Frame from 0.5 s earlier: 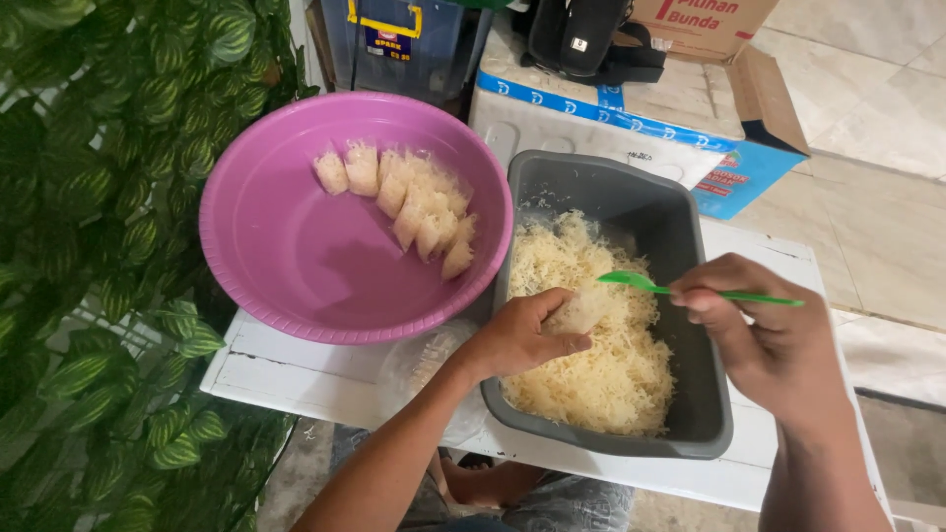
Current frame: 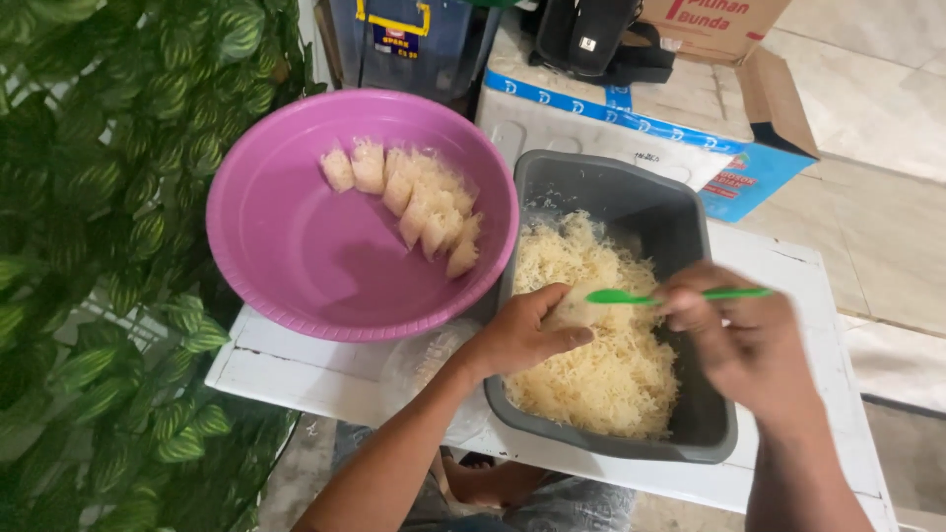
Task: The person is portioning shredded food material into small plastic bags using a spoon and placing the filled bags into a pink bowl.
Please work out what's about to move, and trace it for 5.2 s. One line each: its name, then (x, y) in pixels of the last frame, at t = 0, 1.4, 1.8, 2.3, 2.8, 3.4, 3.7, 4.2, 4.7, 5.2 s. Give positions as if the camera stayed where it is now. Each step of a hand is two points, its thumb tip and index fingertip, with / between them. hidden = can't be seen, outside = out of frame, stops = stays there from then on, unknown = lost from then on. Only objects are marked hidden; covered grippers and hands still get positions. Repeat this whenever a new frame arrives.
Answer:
green plastic spoon: (668, 297) (632, 325) (684, 294) (628, 295) (671, 310) (650, 313) (684, 280) (615, 316) (634, 316) (669, 268)
left hand: (591, 345)/(588, 317) (589, 329)/(582, 303) (590, 335)/(568, 285) (596, 351)/(591, 333) (596, 346)/(577, 330) (594, 352)/(590, 318) (568, 299)/(578, 291) (584, 327)/(582, 303) (588, 319)/(582, 298) (593, 339)/(588, 302)
right hand: (670, 299)/(648, 317) (645, 298)/(634, 316) (704, 262)/(692, 282) (645, 272)/(630, 291) (670, 317)/(655, 322) (657, 311)/(633, 326) (703, 262)/(681, 282) (620, 293)/(610, 315) (653, 282)/(638, 302) (702, 239)/(673, 260)

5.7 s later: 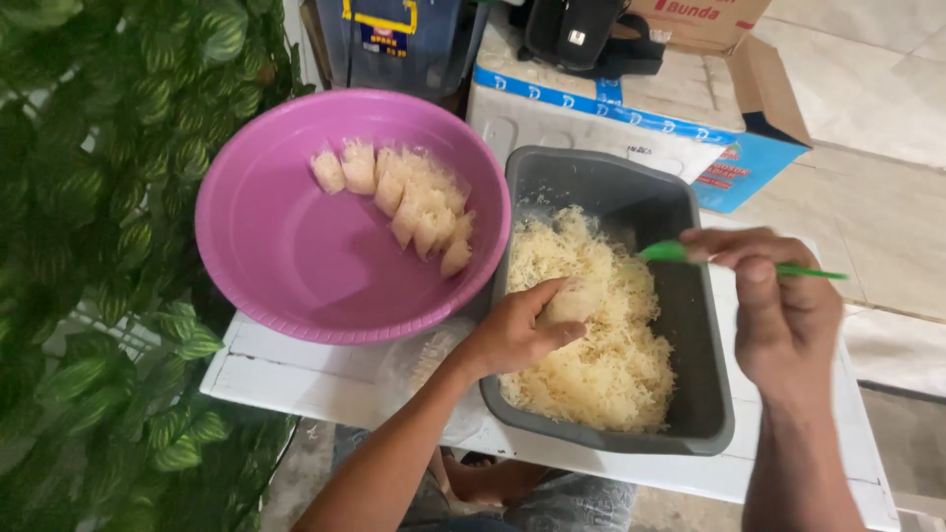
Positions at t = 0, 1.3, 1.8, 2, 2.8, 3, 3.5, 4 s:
green plastic spoon: (732, 262) (617, 316) (645, 287) (617, 305) (593, 311) (622, 308) (674, 311) (667, 329)
small plastic bag of shredded food: (572, 303) (564, 324) (568, 320) (563, 317) (551, 337) (566, 321) (515, 274) (345, 187)
left hand: (581, 330)/(581, 285) (574, 307)/(568, 307) (569, 300)/(571, 300) (566, 295)/(566, 293) (567, 303)/(563, 312) (573, 306)/(568, 295) (520, 294)/(513, 263) (351, 197)/(338, 192)
right hand: (741, 263)/(699, 265) (575, 311)/(573, 299) (613, 290)/(612, 276) (578, 304)/(574, 299) (569, 323)/(573, 322) (584, 313)/(583, 319) (651, 306)/(636, 300) (646, 319)/(643, 328)

